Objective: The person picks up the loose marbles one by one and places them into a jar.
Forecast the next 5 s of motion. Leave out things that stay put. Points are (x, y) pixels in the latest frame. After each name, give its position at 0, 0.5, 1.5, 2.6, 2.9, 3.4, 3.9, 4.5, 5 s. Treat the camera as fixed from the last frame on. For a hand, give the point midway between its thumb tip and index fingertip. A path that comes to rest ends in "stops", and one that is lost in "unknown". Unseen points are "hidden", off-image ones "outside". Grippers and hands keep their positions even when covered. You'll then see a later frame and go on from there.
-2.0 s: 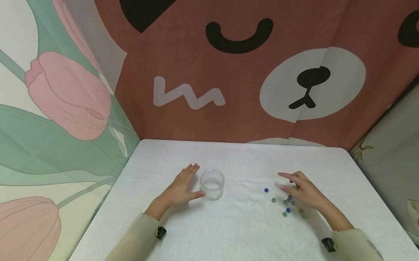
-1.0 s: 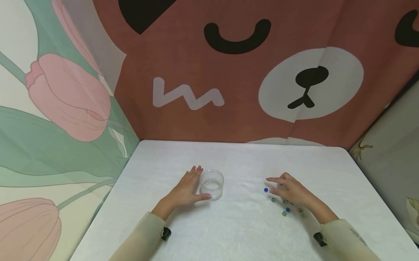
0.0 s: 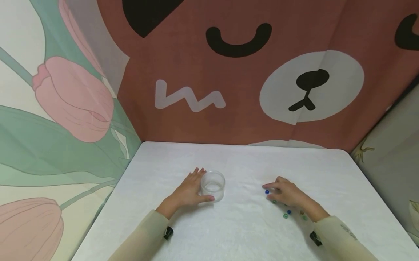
dark blue marble: (267, 192) (267, 192) (263, 186) (247, 178) (242, 177) (236, 175) (230, 174) (223, 175) (218, 176)
right hand: (266, 194) (268, 194) (264, 186) (248, 179) (243, 178) (237, 177) (230, 176) (223, 177) (218, 178)

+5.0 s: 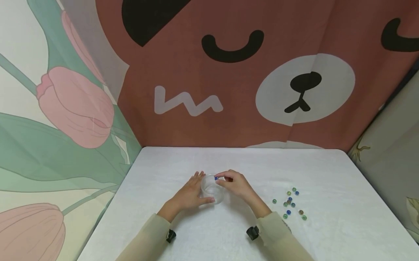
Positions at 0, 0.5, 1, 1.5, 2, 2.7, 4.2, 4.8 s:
dark blue marble: (217, 178) (215, 178) (208, 188) stops
right hand: (217, 180) (215, 180) (216, 178) (218, 178) (228, 178) (247, 179) (294, 186) (301, 188)

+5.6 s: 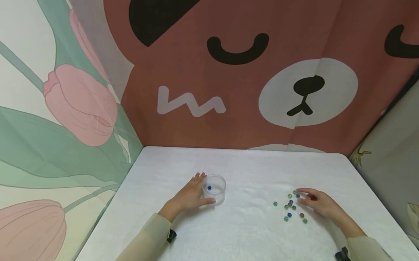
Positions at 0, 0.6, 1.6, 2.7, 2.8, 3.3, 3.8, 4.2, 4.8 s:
light blue marble: (298, 196) (298, 196) (298, 194) (289, 179) (287, 178) (278, 177) (268, 176) (260, 175) (245, 175)
right hand: (300, 195) (298, 195) (300, 194) (291, 180) (289, 180) (278, 178) (269, 177) (260, 175) (246, 176)

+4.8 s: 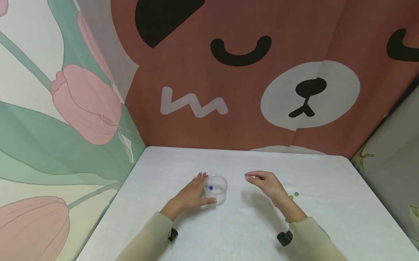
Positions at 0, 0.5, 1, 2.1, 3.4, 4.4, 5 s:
light blue marble: (246, 175) (235, 175) (227, 178) (219, 182) (215, 192) stops
right hand: (248, 176) (236, 176) (228, 179) (220, 183) (226, 182) (253, 181) (273, 182)

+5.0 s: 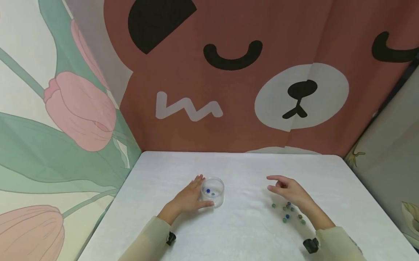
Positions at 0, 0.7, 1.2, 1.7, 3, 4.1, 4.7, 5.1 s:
green marble: (292, 194) (292, 194) (292, 194) hidden (293, 194) (286, 185) (275, 182) (269, 182)
right hand: (268, 183) (287, 185) (292, 187) (293, 190) (294, 195) (287, 187) (275, 184) (269, 184)

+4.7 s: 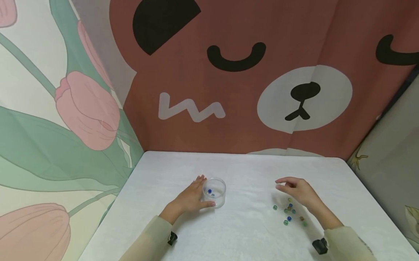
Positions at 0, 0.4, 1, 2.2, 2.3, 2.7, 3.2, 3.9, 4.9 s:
green marble: (278, 183) (271, 183) (259, 184) (237, 185) (236, 185) (229, 185) (224, 184) (219, 185) hidden
right hand: (278, 185) (271, 185) (260, 185) (238, 187) (236, 187) (229, 186) (223, 186) (219, 187) (219, 187)

